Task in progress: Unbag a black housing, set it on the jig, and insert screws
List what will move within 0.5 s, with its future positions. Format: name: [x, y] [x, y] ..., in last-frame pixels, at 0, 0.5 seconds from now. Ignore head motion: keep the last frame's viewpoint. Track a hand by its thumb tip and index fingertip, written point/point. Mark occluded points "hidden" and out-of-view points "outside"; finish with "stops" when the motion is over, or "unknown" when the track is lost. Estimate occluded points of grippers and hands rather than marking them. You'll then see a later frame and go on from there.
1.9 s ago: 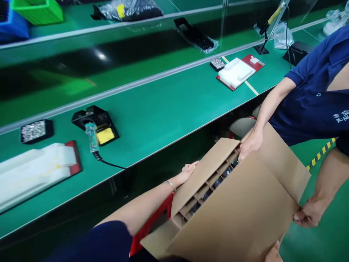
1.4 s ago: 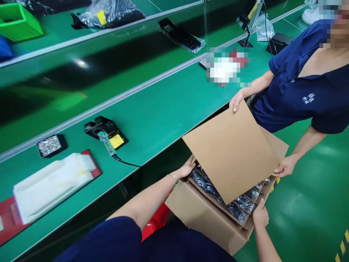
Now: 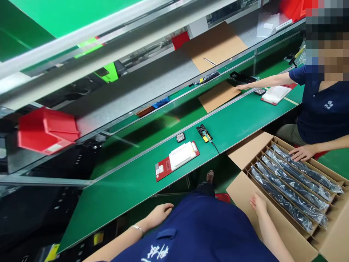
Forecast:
cardboard box with dividers: [292, 191] [276, 179]
left hand: [173, 207]/[173, 207] [162, 178]/[161, 182]
right hand: [254, 192]/[252, 195] [242, 175]/[251, 180]

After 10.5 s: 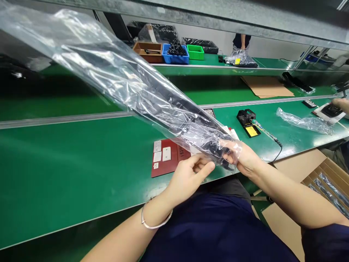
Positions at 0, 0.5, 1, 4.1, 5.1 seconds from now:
long black plastic housing: [161, 106] [170, 178] [180, 210] [207, 154] [183, 155]
long clear plastic bag: [131, 87] [115, 174] [126, 233] [46, 172] [110, 152]
right hand: [219, 141]/[218, 149] [220, 167]/[223, 178] [206, 199]/[212, 205] [231, 138]/[231, 141] [239, 138]/[239, 145]

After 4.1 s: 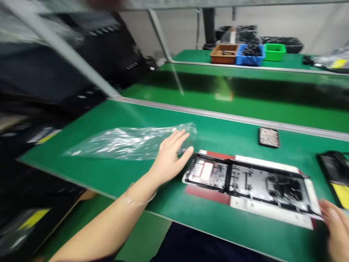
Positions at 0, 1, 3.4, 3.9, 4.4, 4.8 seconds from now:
long black plastic housing: [251, 186] [225, 179] hidden hidden [231, 170] [231, 170]
long clear plastic bag: [134, 143] [170, 139] stops
left hand: [193, 148]/[190, 135] [210, 190]/[229, 160] unknown
right hand: [304, 192]/[296, 189] [325, 204]/[310, 205] [270, 138]/[266, 137] [271, 139]/[268, 139] [275, 136]/[273, 136] [260, 192]/[256, 189]

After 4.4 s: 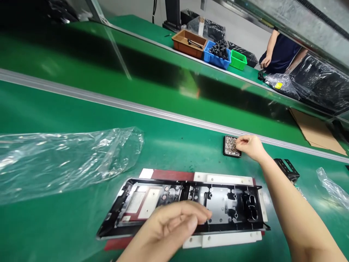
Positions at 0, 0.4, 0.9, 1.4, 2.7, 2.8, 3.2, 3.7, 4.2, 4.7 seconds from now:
bunch of small silver screws: hidden hidden [221, 236] [217, 233] [213, 227] [213, 227] [213, 230] [218, 242] stops
right hand: [238, 148]/[235, 146] [222, 236]/[218, 237] [232, 244]/[226, 232] [231, 238]/[225, 227] [241, 197]/[238, 195] [241, 198]/[238, 195] [240, 240]/[232, 231] [233, 248]/[224, 242] [250, 227]/[244, 226] [248, 220]/[241, 221]

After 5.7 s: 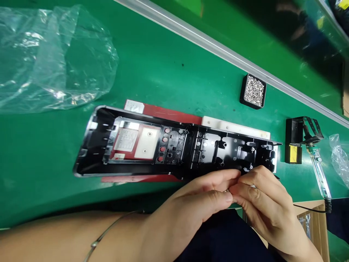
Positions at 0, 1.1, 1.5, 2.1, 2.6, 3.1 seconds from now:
left hand: [235, 191]/[242, 172] [229, 184]/[240, 180] [228, 183]/[239, 179] [223, 173]/[237, 173] [226, 176]/[248, 175] [229, 179]/[242, 189]
right hand: [237, 194]/[230, 188] [231, 146]/[228, 146] [232, 147]/[227, 146] [250, 184]/[241, 178] [234, 193]/[222, 190] [241, 176]/[232, 174]

